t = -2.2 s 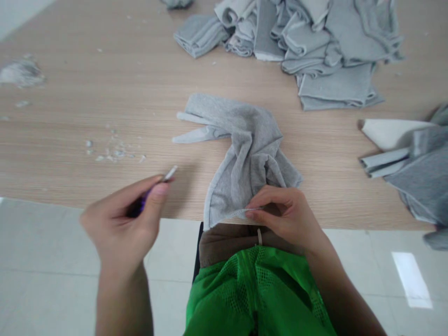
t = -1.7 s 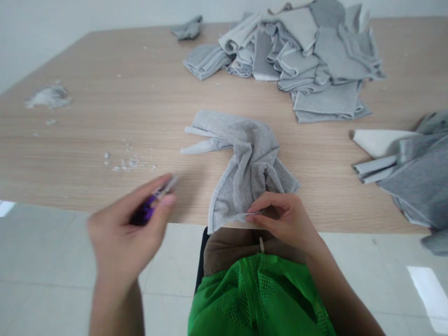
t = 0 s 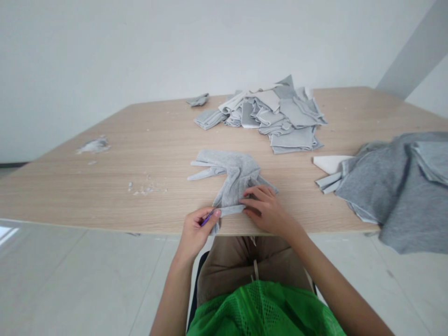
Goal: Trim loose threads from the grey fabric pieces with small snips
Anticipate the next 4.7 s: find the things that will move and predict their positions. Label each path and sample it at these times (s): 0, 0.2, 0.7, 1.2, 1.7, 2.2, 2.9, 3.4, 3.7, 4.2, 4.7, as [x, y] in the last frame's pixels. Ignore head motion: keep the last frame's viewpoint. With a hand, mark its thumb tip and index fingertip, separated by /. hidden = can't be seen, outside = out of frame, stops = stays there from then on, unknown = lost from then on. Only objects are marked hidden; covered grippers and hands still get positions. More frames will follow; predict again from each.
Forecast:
purple thread snips: [208, 218] [208, 216] [206, 217] [205, 218] [215, 217] [227, 219] [236, 214] [239, 211] [239, 211] [241, 210] [235, 214]
left hand: [222, 212]/[214, 226] [221, 212]/[214, 226] [220, 210]/[211, 228] [218, 210]/[212, 227] [224, 217]/[225, 214] [235, 218]/[238, 201] [240, 218]/[241, 201] stops
right hand: [247, 210]/[240, 206] [248, 208]/[242, 210] [250, 206]/[246, 205] [250, 204]/[241, 206] [249, 203]/[246, 206] stops

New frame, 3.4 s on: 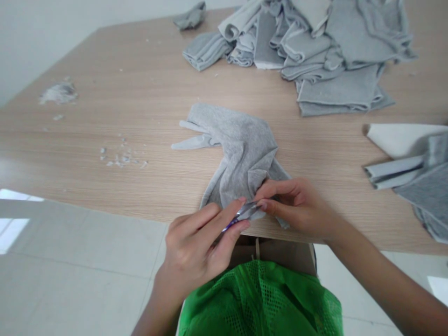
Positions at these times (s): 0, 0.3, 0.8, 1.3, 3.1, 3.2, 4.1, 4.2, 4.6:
purple thread snips: [239, 217] [238, 216] [241, 214] [233, 219] hidden hidden [227, 223] [227, 223] [233, 225]
grey fabric piece with straps: [242, 157] [240, 156] [241, 155] [243, 155] [234, 164] [233, 163] [232, 156] stops
right hand: [254, 207]/[252, 212] [255, 206]/[252, 211] [254, 207]/[253, 210] [255, 207]/[253, 210] [256, 205]/[254, 207] [255, 206]/[254, 207] [255, 208]/[254, 208] [256, 206]/[254, 205] [258, 205]/[256, 204]

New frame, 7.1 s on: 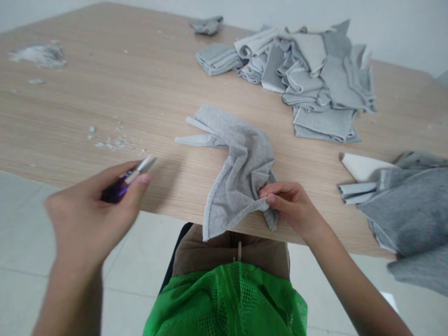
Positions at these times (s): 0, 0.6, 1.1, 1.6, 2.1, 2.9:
purple thread snips: [129, 180] [241, 200] [214, 194] [103, 153] [259, 207] [110, 149]
grey fabric piece with straps: [240, 166] [243, 154] [244, 159] [242, 168] [246, 153] [244, 165]
left hand: [146, 183]/[136, 166] [258, 202]/[256, 201] [242, 192]/[238, 201] [122, 160]/[113, 130] [255, 204]/[272, 197] [142, 146]/[135, 150]

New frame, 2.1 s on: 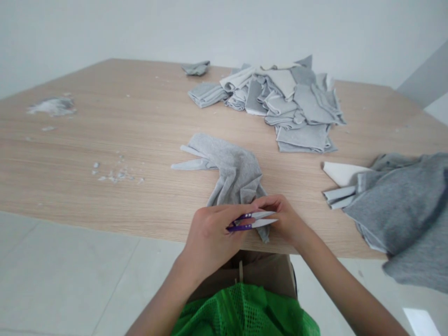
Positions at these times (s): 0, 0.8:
purple thread snips: [249, 221] [117, 183]
grey fabric piece with straps: [233, 174] [233, 184]
left hand: [245, 219]/[259, 210] [145, 177]/[138, 181]

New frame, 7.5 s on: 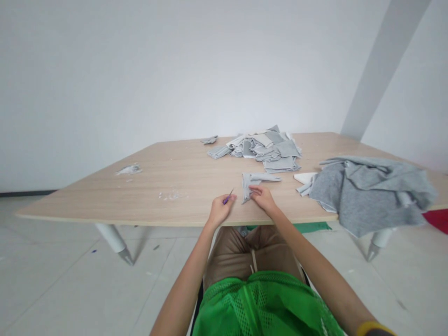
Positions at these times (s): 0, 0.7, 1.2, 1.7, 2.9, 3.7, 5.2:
left hand: [236, 196]/[234, 194] [235, 195]/[236, 196] [235, 196]/[237, 196] [235, 197]/[238, 196] [237, 197]/[237, 197] [236, 197]/[239, 197] [240, 202]/[242, 198]
right hand: [248, 191]/[247, 186] [245, 206]/[242, 194] [246, 202]/[243, 199] [249, 201]/[245, 197] [248, 199]/[245, 199] [243, 202]/[242, 202] [243, 200]/[242, 201]

